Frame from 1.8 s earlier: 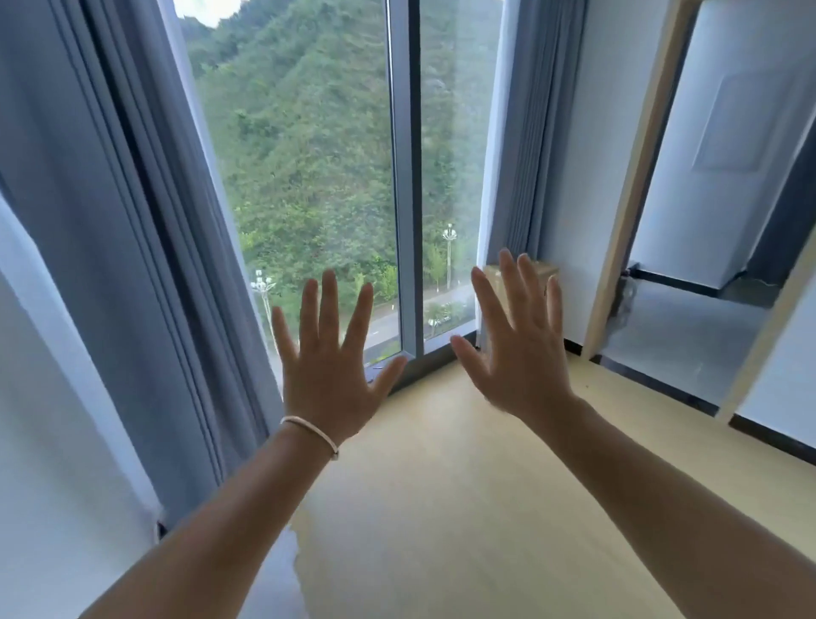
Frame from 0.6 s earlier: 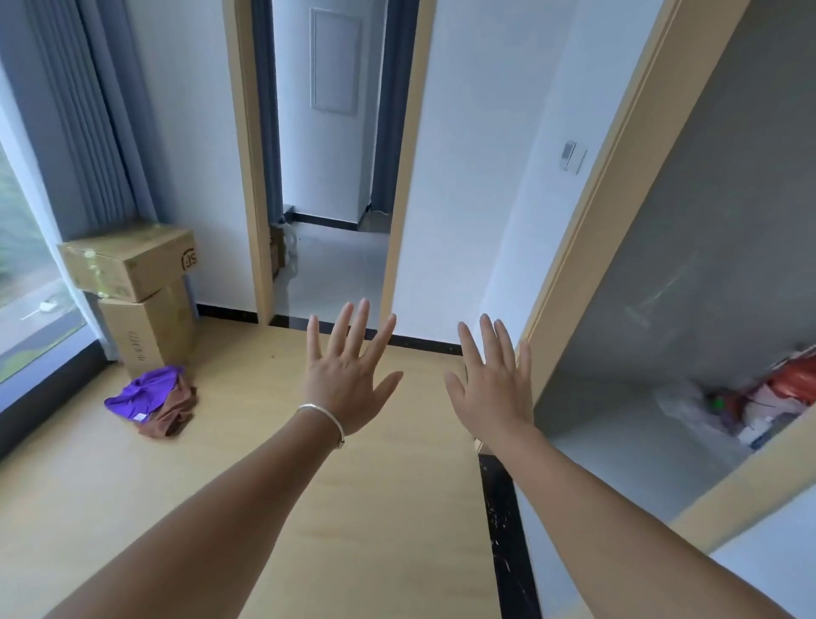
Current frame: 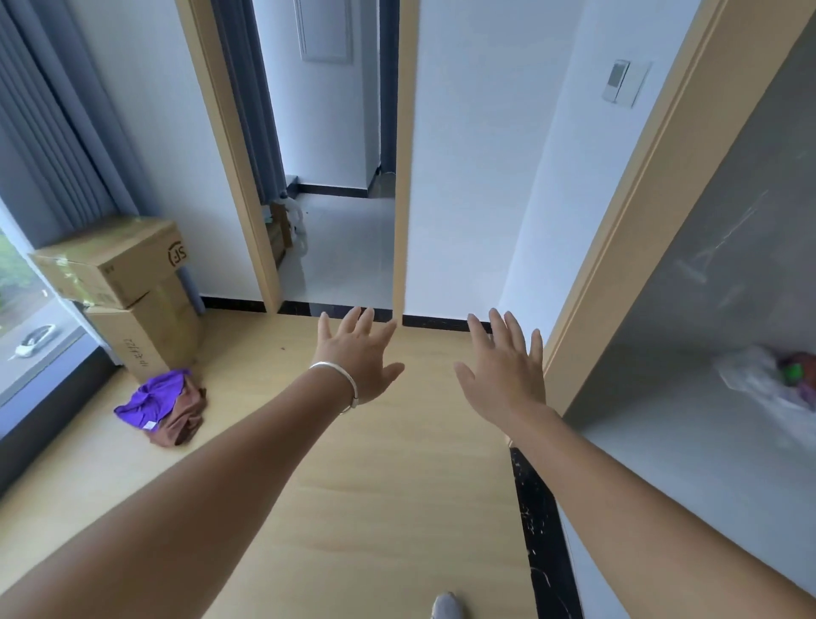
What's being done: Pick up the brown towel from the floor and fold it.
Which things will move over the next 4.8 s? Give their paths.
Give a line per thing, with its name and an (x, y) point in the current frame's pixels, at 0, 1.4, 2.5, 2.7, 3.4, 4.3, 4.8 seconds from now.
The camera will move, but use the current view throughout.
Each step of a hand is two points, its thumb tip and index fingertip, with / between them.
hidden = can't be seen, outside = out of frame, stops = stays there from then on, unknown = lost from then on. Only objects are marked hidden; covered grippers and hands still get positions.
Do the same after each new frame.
left hand: (402, 359)/(395, 311) (385, 209)/(372, 196) (276, 229)/(252, 226) (253, 246)/(227, 248) (165, 328)/(140, 333) (176, 436)/(164, 445) (156, 418)/(155, 414)
right hand: (461, 358)/(474, 313) (410, 205)/(410, 193) (287, 225)/(270, 219) (263, 240)/(246, 235) (190, 318)/(169, 320) (185, 416)/(173, 419) (160, 378)/(155, 383)

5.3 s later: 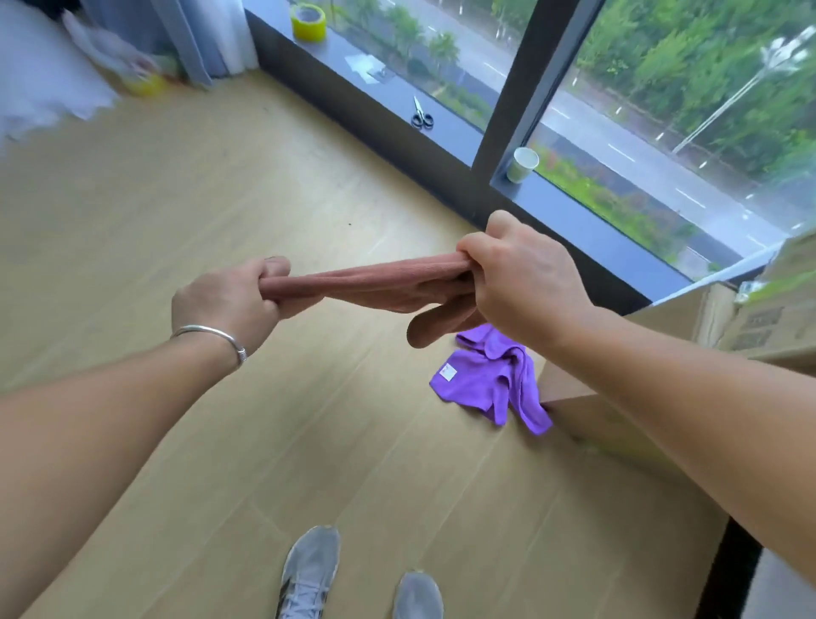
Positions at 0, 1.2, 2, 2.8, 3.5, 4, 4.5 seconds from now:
brown towel: (402, 288) (172, 495) (227, 475) (217, 554) (272, 449) (266, 441) (265, 436)
left hand: (267, 297)/(265, 291) outside outside/(147, 612) outside (172, 414)/(166, 395) (231, 553)/(232, 510) (216, 524)/(223, 492)
right hand: (476, 260)/(474, 261) outside/(172, 585) (256, 555)/(237, 552) outside (324, 387)/(323, 362) (327, 506)/(310, 470) (321, 487)/(313, 467)

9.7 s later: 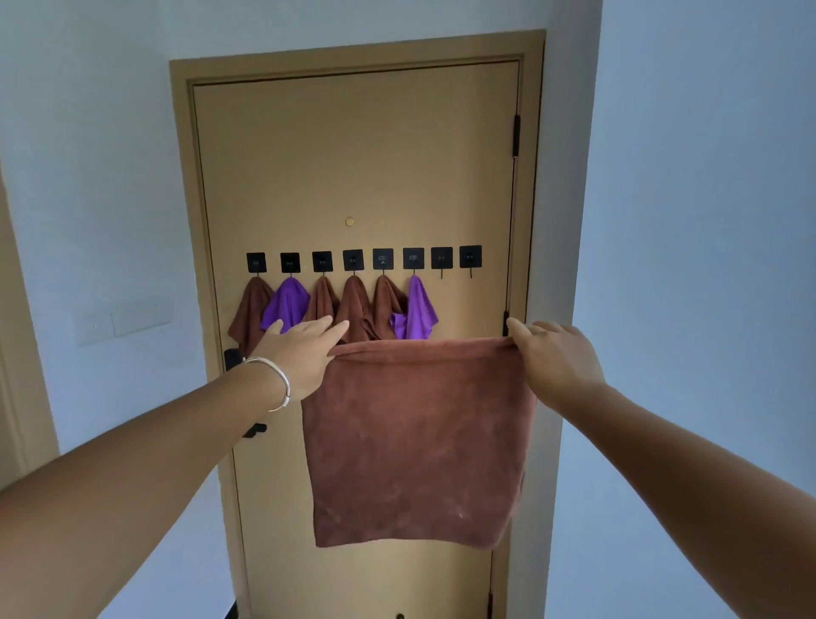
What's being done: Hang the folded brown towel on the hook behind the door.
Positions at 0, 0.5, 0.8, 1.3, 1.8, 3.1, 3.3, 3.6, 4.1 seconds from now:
brown towel: (416, 442) (416, 400) (417, 367) (421, 333) (432, 330) (442, 341) (440, 329) (433, 334) (433, 334)
left hand: (330, 346)/(342, 317) (356, 316)/(374, 290) (364, 300)/(382, 279) (401, 303)/(415, 288) (416, 272)/(419, 278) (434, 297)/(428, 299) (441, 275)/(440, 275) (455, 288)/(462, 272) (496, 296)/(509, 267)
right hand: (533, 344)/(518, 335) (507, 327)/(494, 325) (489, 297)/(480, 292) (478, 282)/(472, 288) (453, 275)/(464, 275) (455, 304)/(453, 296) (471, 303)/(472, 300) (497, 295)/(501, 285) (540, 315)/(542, 292)

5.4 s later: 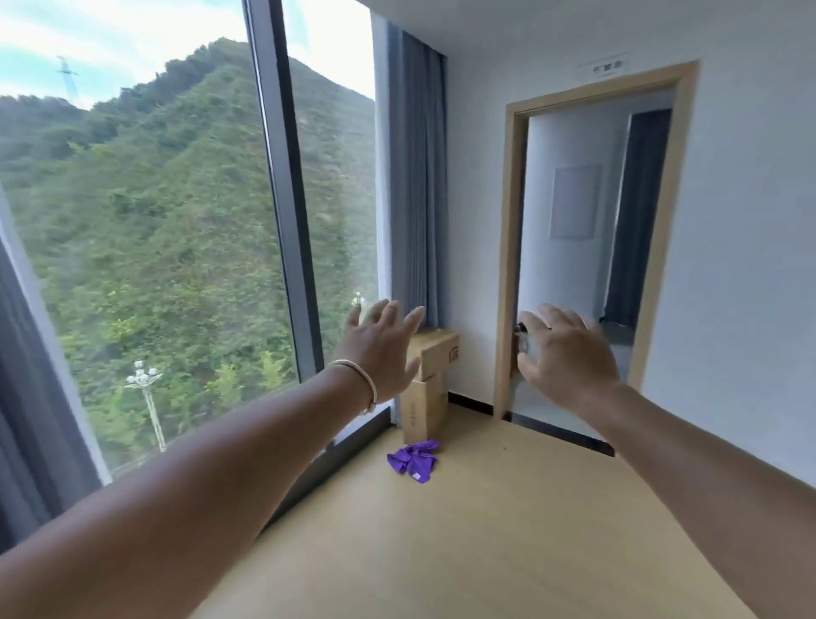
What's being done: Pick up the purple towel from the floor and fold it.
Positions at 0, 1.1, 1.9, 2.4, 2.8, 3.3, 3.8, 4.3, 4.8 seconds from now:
left hand: (424, 352)/(422, 299) (578, 284)/(583, 251) (646, 263)/(651, 241) (674, 264)/(678, 245) (662, 247)/(665, 231) (620, 250)/(620, 236) (559, 254)/(555, 242) (493, 268)/(485, 256) (436, 298)/(425, 290)
right hand: (522, 351)/(525, 314) (665, 294)/(671, 268) (728, 267)/(730, 247) (739, 265)/(742, 247) (712, 248)/(715, 233) (659, 247)/(656, 237) (582, 250)/(577, 240) (508, 263)/(501, 254) (454, 291)/(444, 284)

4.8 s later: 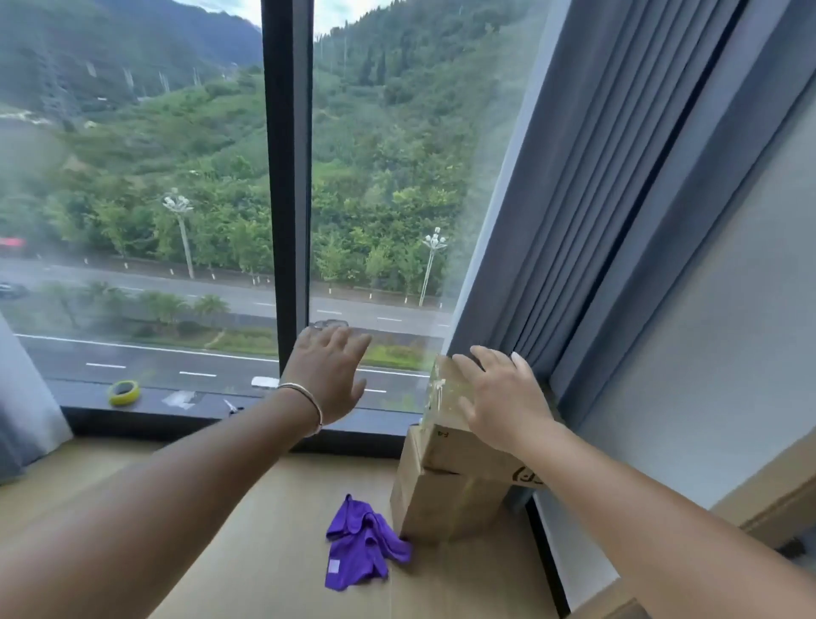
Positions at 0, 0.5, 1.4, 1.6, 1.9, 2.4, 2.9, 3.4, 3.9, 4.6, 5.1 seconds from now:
purple towel: (361, 542) (361, 542) (361, 542) (361, 542) (365, 536) (349, 540) (303, 510) (192, 616) outside outside outside
left hand: (369, 375)/(369, 328) (314, 478)/(312, 447) (333, 590)/(333, 565) (333, 593)/(337, 571) (328, 579)/(334, 570) (321, 557)/(325, 562) (261, 507)/(263, 510) outside outside outside outside
right hand: (461, 393)/(456, 351) (380, 488)/(371, 465) (362, 583)/(360, 555) (358, 590)/(355, 563) (360, 578)/(354, 566) (371, 548)/(370, 550) (337, 480)/(332, 479) (259, 532)/(253, 538) outside outside outside

